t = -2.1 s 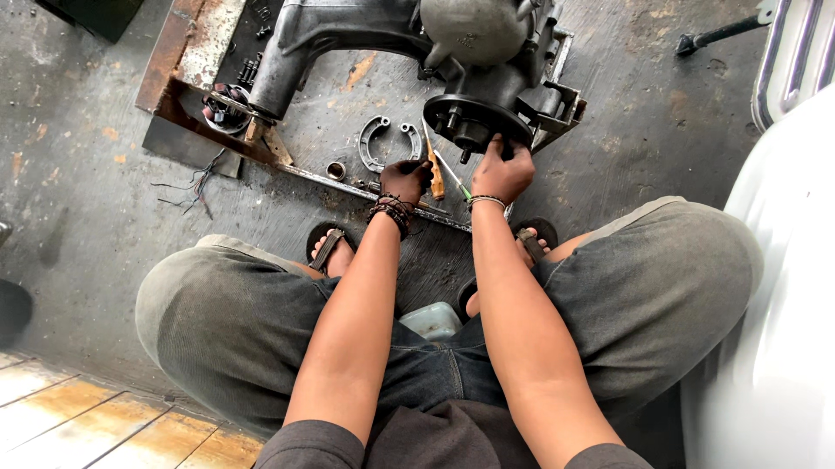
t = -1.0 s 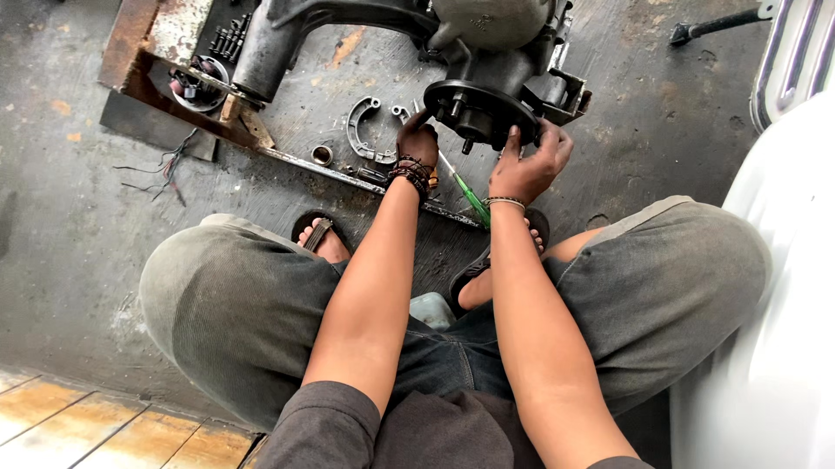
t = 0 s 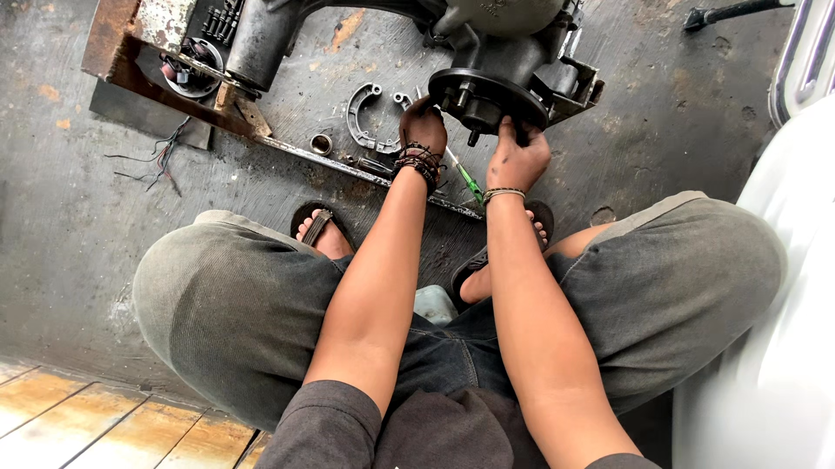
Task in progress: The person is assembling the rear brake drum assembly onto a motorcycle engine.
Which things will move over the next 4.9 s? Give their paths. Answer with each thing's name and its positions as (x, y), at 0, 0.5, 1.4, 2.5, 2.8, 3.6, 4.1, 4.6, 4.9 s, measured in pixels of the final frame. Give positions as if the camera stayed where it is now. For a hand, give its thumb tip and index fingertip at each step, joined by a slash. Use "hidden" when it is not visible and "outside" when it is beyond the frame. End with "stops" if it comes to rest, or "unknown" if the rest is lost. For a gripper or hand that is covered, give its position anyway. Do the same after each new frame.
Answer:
right hand: (505, 114)/(511, 119) (513, 115)/(513, 122) (515, 115)/(517, 123) (523, 120)/(525, 123) (525, 119)/(533, 131) (509, 113)/(516, 117) (511, 115)/(515, 119) (517, 116)/(515, 122) (521, 131)/(519, 133)

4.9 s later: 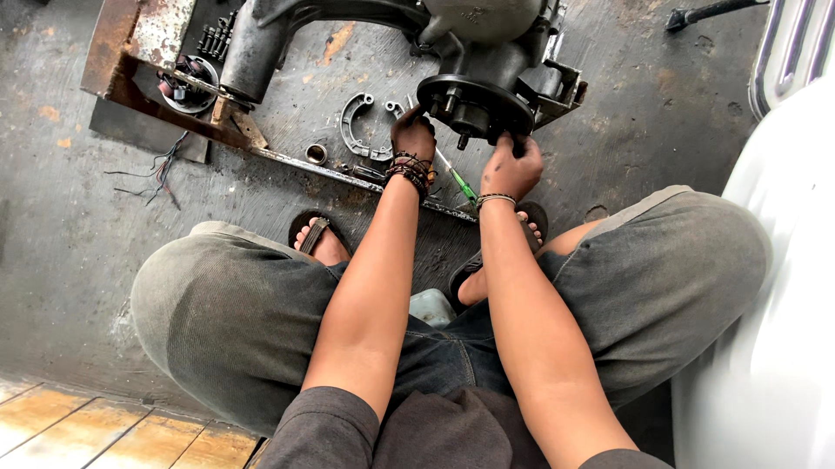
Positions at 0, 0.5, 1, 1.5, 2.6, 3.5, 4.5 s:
left hand: (425, 115)/(433, 102) (424, 116)/(421, 116) (424, 129)/(425, 119) (426, 127)/(421, 115) (451, 107)/(439, 112) (449, 105)/(436, 110) (447, 114)/(434, 117)
right hand: (509, 137)/(508, 138) (482, 125)/(488, 126) (435, 142)/(428, 131) (436, 138)/(439, 133) (483, 122)/(487, 120) (481, 118)/(485, 117) (510, 115)/(508, 115)

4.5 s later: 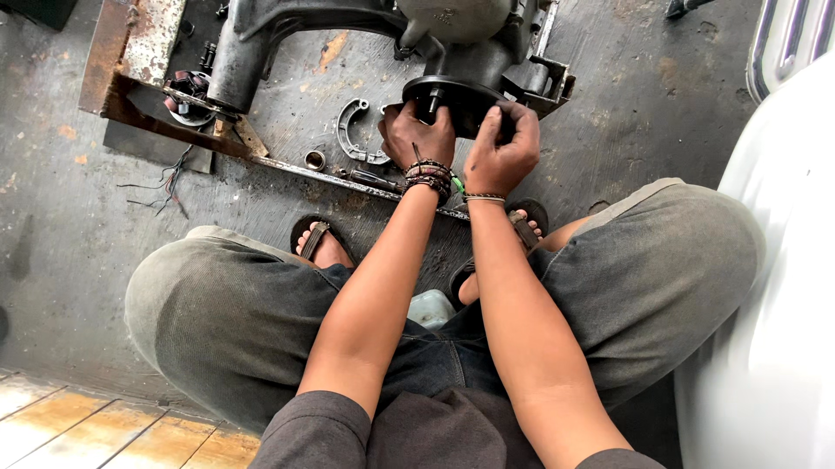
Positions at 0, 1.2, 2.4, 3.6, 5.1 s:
right hand: (497, 110)/(495, 110) (488, 119)/(492, 129) (495, 115)/(497, 131) stops

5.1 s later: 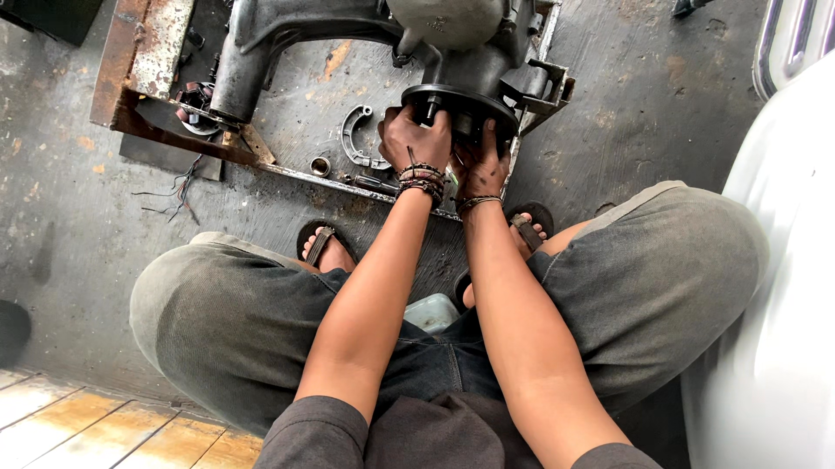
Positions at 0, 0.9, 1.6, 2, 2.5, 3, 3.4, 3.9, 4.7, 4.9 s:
right hand: (490, 117)/(499, 137) (492, 117)/(499, 135) (459, 99)/(449, 111) (460, 103)/(450, 121) (468, 110)/(457, 113) stops

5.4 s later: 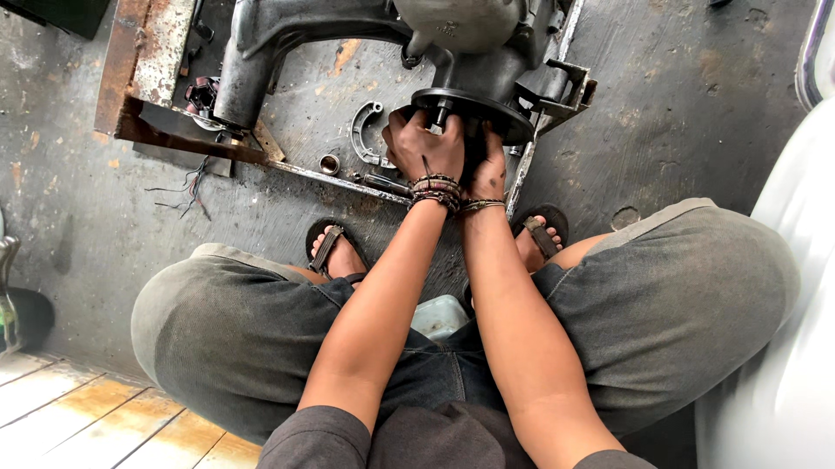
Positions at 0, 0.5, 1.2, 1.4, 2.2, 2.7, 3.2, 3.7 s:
left hand: (450, 123)/(434, 120) (449, 124)/(435, 121) (448, 121)/(435, 120) (448, 122)/(434, 121) (451, 123)/(424, 109) (473, 120)/(418, 114) (469, 114)/(418, 112) (471, 110)/(420, 109)
right hand: (481, 115)/(469, 116) (483, 115)/(468, 114) (482, 117)/(467, 117) (484, 116)/(469, 116) (482, 120)/(470, 123) (498, 123)/(483, 126) (501, 134)/(508, 141) (491, 131)/(496, 129)

